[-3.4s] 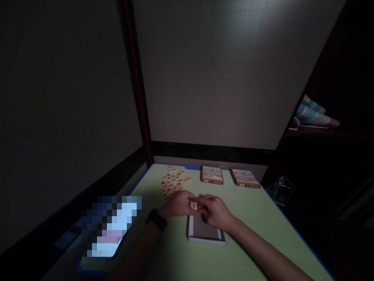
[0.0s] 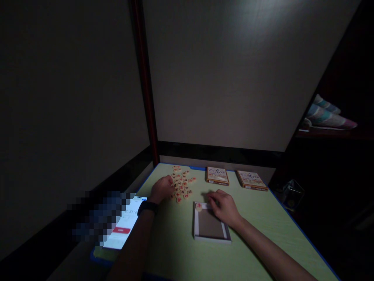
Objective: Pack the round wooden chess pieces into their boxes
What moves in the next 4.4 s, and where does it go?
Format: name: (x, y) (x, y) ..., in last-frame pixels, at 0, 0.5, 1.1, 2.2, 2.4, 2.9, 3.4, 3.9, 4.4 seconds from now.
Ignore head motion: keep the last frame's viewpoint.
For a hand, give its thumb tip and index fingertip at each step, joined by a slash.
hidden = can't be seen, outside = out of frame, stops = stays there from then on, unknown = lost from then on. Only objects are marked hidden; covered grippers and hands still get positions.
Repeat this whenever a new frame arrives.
left hand: (171, 187)/(172, 183) (170, 192)/(174, 189) (172, 190)/(174, 187) (169, 187)/(170, 185) (170, 186)/(170, 185) (176, 180)/(177, 184) (190, 182)/(188, 181) (183, 171)/(181, 172) (175, 170)/(175, 170)
right hand: (211, 198)/(205, 197) (210, 198)/(205, 197) (210, 200)/(204, 200) (210, 200)/(204, 200) (210, 199)/(204, 198) (211, 196)/(205, 196) (218, 190)/(213, 189) stops

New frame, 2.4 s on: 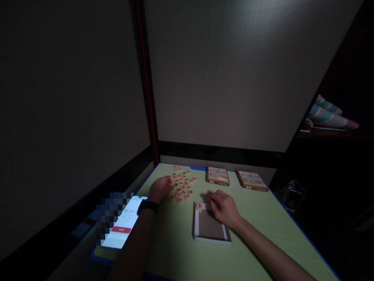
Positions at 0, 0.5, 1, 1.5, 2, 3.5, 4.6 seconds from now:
round wooden chess piece: hidden hidden hidden hidden hidden (215, 193) (204, 208)
left hand: (170, 186)/(171, 185) (177, 179)/(177, 184) (191, 182)/(188, 181) (183, 171)/(181, 172) (176, 169)/(176, 170) (202, 191)/(207, 187) (198, 194)/(203, 190)
right hand: (211, 200)/(204, 198) (212, 196)/(206, 196) (219, 190)/(213, 189) (218, 191)/(213, 190) (217, 192)/(212, 191) (211, 193)/(214, 193) (206, 210)/(204, 209)

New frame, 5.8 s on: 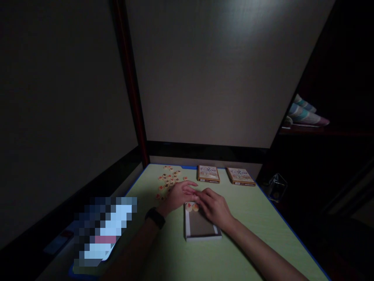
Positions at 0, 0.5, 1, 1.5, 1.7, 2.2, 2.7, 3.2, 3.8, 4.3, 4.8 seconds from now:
round wooden chess piece: (195, 194) (195, 205) stops
left hand: (199, 201)/(197, 187) (192, 215)/(192, 200) (191, 213)/(192, 204) (191, 211)/(192, 204) (191, 211)/(193, 204) (190, 211)/(193, 205) (190, 212)/(193, 205) (167, 178)/(170, 177) (164, 187)/(162, 189) (161, 187)/(162, 185) (155, 185)/(162, 175)
right hand: (198, 200)/(193, 194) (197, 205)/(194, 204) (197, 209)/(194, 208) (197, 209)/(195, 208) (198, 209)/(194, 208) (198, 209)/(194, 208) (199, 209)/(194, 208) (202, 194)/(199, 196) (207, 188)/(205, 192) (205, 190)/(203, 194) (208, 187)/(206, 192)

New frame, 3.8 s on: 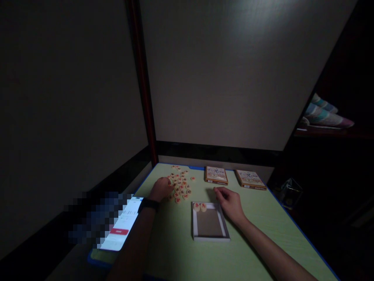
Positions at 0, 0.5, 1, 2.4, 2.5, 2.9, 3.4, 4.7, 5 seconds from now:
left hand: (172, 186)/(170, 187) (169, 186)/(170, 184) (163, 183)/(170, 175) (177, 172)/(177, 172) (177, 167)/(177, 168) (177, 167)/(179, 168) (175, 171)/(178, 171) (212, 191)/(215, 188) (199, 186)/(201, 181)
right hand: (215, 189)/(212, 194) (213, 191)/(211, 195) (216, 188)/(214, 193) (216, 190)/(213, 195) (216, 191)/(213, 195) (216, 191)/(213, 196) (216, 190)/(213, 197) (214, 187)/(210, 184) (213, 189)/(210, 186)

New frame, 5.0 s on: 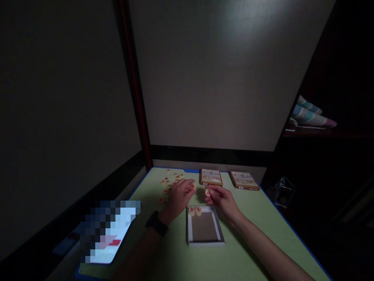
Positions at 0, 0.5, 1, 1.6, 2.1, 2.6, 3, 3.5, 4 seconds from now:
round wooden chess piece: (207, 192) (197, 226) (195, 225) (192, 220) (192, 218) (192, 219) (192, 219) hidden hidden
round wooden chess piece: (192, 187) (193, 192) (193, 193) (193, 194) (193, 194) (197, 198) (199, 205) (192, 210) (192, 217)
left hand: (193, 189)/(195, 184) (194, 194)/(196, 190) (195, 194)/(194, 195) (195, 195)/(193, 197) (195, 196)/(194, 195) (200, 202)/(196, 201) (204, 211)/(199, 202) (191, 193)/(192, 203) (193, 196)/(189, 209)
right hand: (207, 192)/(205, 189) (199, 234)/(199, 230) (202, 230)/(198, 228) (199, 224)/(191, 221) (198, 223)/(192, 220) (202, 205)/(197, 196) (201, 208)/(198, 205) (195, 221)/(187, 221) (195, 221)/(188, 221)

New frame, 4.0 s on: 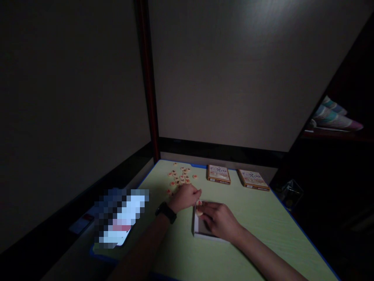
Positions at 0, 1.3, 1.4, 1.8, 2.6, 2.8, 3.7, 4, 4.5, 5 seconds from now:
left hand: (200, 191)/(196, 202) (201, 192)/(195, 203) (201, 192)/(195, 203) (196, 184)/(193, 194) (179, 179)/(180, 179) (181, 179)/(182, 179) (167, 172)/(169, 168) (164, 173)/(167, 169) (171, 181)/(172, 181) (173, 181)/(174, 182)
right hand: (202, 215)/(195, 214) (203, 214)/(196, 210) (203, 215)/(196, 210) (212, 195)/(210, 202) (218, 186)/(216, 197) stops

